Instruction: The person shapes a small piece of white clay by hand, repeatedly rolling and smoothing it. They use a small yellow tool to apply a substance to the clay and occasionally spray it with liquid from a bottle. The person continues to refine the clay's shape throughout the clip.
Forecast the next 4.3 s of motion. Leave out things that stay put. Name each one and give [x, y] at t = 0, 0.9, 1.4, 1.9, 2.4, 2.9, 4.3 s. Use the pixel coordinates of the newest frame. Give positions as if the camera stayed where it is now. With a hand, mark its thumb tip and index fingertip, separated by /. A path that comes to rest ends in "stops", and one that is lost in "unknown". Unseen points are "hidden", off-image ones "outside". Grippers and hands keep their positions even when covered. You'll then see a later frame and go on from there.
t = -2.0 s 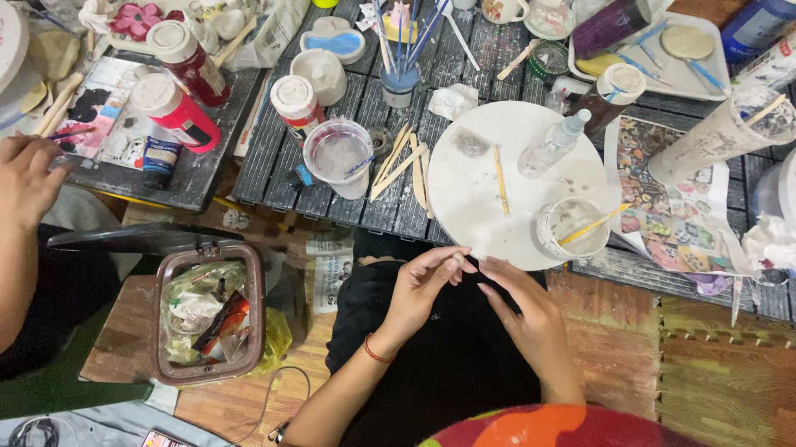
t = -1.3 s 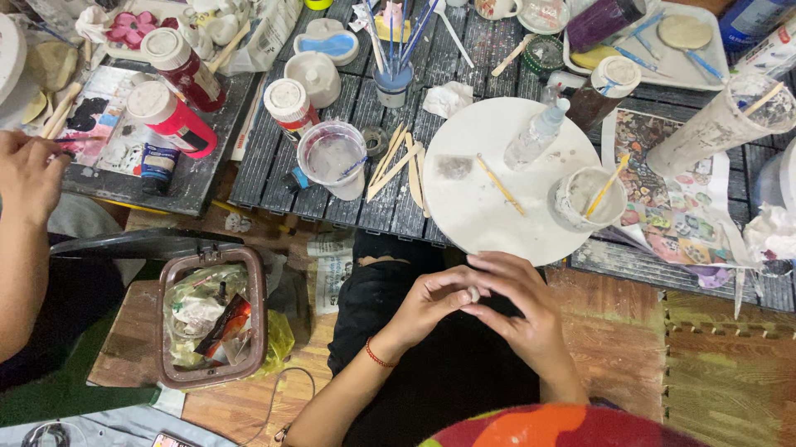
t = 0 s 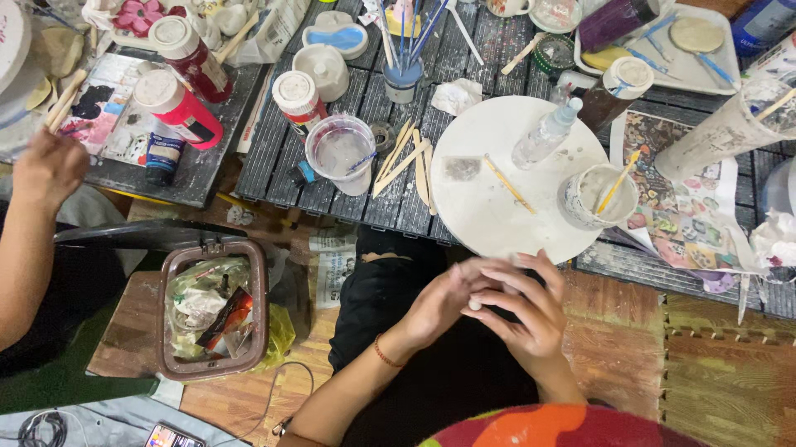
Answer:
small ball of white clay: [475, 303] [488, 314] [491, 316] [492, 316] [490, 306] [491, 305] [546, 263]
left hand: [456, 267]/[505, 264] [484, 315]/[501, 313] [483, 319]/[499, 312] [485, 316]/[500, 309] [483, 311]/[496, 302] [488, 312]/[500, 298] [541, 266]/[554, 268]
right hand: [467, 312]/[478, 296] [494, 311]/[494, 300] [496, 307]/[486, 304] [497, 306]/[488, 302] [498, 315]/[498, 295] [500, 312]/[510, 303] [636, 199]/[644, 200]

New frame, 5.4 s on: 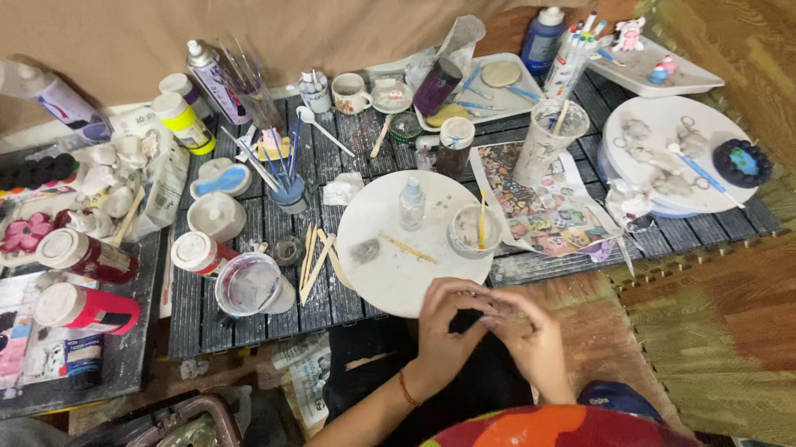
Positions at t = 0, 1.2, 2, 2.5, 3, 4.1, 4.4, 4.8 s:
small ball of white clay: [493, 315] [465, 363] [497, 386] [499, 396] [488, 391] [465, 346] [492, 373] [461, 324]
left hand: [496, 318]/[486, 308] [429, 310]/[488, 269] [487, 385]/[501, 381] [490, 401]/[500, 387] [483, 397]/[490, 393] [462, 348]/[477, 341] [494, 376]/[494, 371] [457, 326]/[470, 322]
right hand: [490, 320]/[491, 295] [459, 377]/[463, 347] [494, 393]/[501, 372] [491, 416]/[498, 383] [485, 407]/[486, 379] [481, 324]/[500, 290] [500, 296]/[510, 271] [475, 293]/[491, 269]

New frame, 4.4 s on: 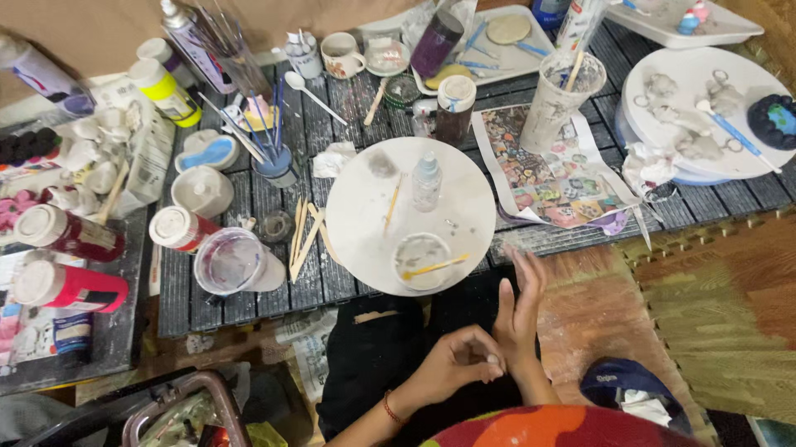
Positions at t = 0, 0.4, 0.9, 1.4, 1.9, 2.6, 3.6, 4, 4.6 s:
small ball of white clay: [494, 361] [463, 309] [416, 306] [410, 303] [415, 304] [431, 298] hidden hidden [442, 262]
tiny bit of clay: hidden hidden hidden hidden [452, 280] [445, 261] [451, 270] [458, 275] [468, 309]
left hand: [496, 365]/[496, 359] [459, 312]/[473, 308] [422, 311]/[423, 302] [412, 309]/[421, 298] [419, 309]/[425, 299] [436, 310]/[433, 290] [434, 283]/[426, 265] [445, 282]/[438, 265] [460, 309]/[468, 310]
right hand: [505, 281]/[516, 254] [478, 278]/[496, 253] [424, 272]/[430, 258] [420, 262]/[422, 255] [453, 280]/[454, 276] [450, 267]/[447, 257] [452, 275]/[456, 265] [460, 279]/[465, 270] [469, 311]/[475, 299]

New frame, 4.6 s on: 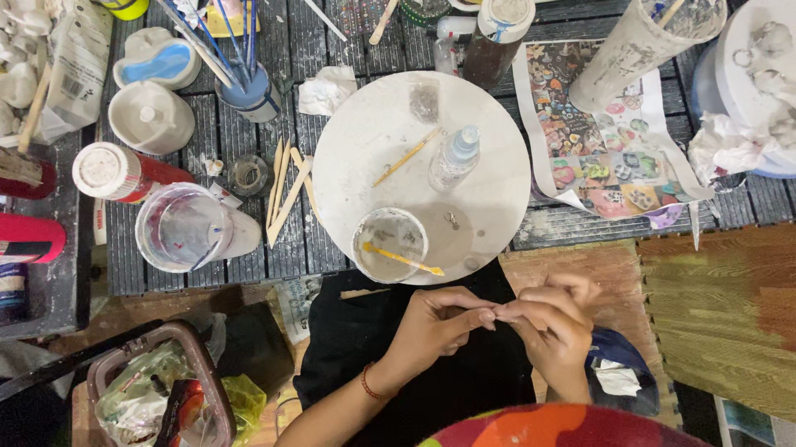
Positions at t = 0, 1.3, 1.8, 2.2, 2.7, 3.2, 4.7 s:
clear spray bottle with pale blue top: [454, 159] [454, 159] [454, 159] [454, 159] [454, 159] [454, 159] [585, 169]
tiny bit of clay: [495, 314] [473, 306] [475, 304] [475, 314] [466, 299] [471, 320] [436, 319]
left hand: [486, 314]/[494, 314] [469, 305]/[476, 314] [466, 307]/[477, 298] [468, 309]/[471, 313] [456, 298]/[481, 296] [447, 298]/[472, 299] [424, 287]/[482, 260]
right hand: [495, 314]/[506, 305] [477, 232]/[475, 220] [495, 220]/[492, 205] [486, 243]/[490, 231] [480, 308]/[481, 293] [475, 328]/[481, 313] [539, 169]/[584, 124]

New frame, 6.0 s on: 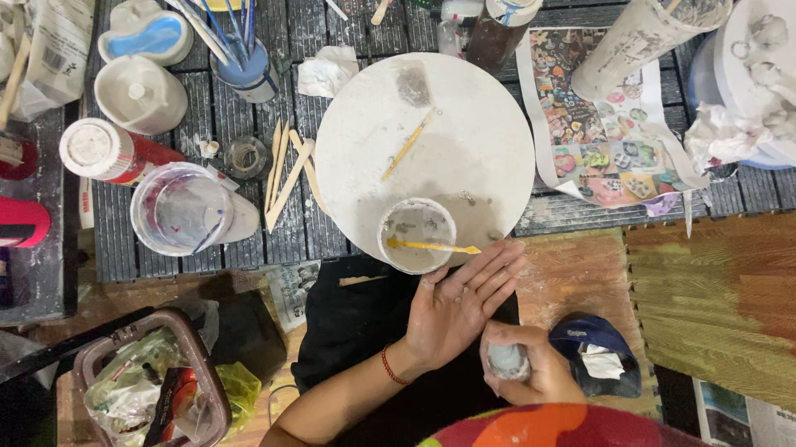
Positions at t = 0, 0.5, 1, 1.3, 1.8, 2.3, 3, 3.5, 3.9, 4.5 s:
clear spray bottle with pale blue top: [505, 358] [509, 371] [553, 145] [518, 134] stops
tiny bit of clay: [456, 299] [459, 302] [456, 302] [455, 302] [470, 311] stops
left hand: [447, 260]/[506, 243] [449, 262]/[509, 245] [449, 264]/[505, 246] [444, 264]/[503, 247] [456, 268]/[514, 254] [461, 270]/[520, 260] [463, 271]/[524, 264] [461, 264]/[522, 261] stops
right hand: [483, 375]/[496, 330] [485, 395]/[499, 349] [529, 142]/[610, 94] [518, 185]/[605, 142] [484, 316]/[488, 303] [499, 315]/[505, 305] [517, 300]/[523, 295] [489, 323]/[507, 315] [498, 312]/[500, 304] [485, 322]/[499, 313]

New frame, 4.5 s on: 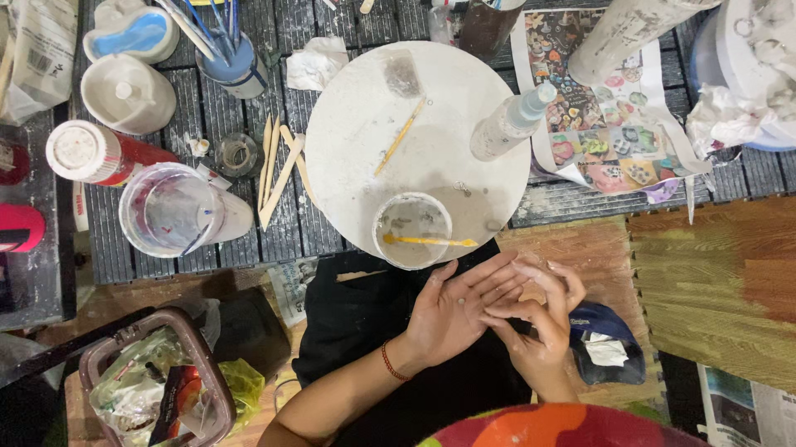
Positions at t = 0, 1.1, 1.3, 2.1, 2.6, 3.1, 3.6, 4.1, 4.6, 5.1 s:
right hand: [480, 316]/[494, 307] [475, 321]/[489, 313] [478, 319]/[491, 314] [470, 325]/[478, 306] [475, 316]/[472, 298] [490, 295]/[494, 282] [491, 197]/[490, 180] [486, 195]/[488, 186] [521, 252]/[523, 245] [493, 305]/[500, 290]

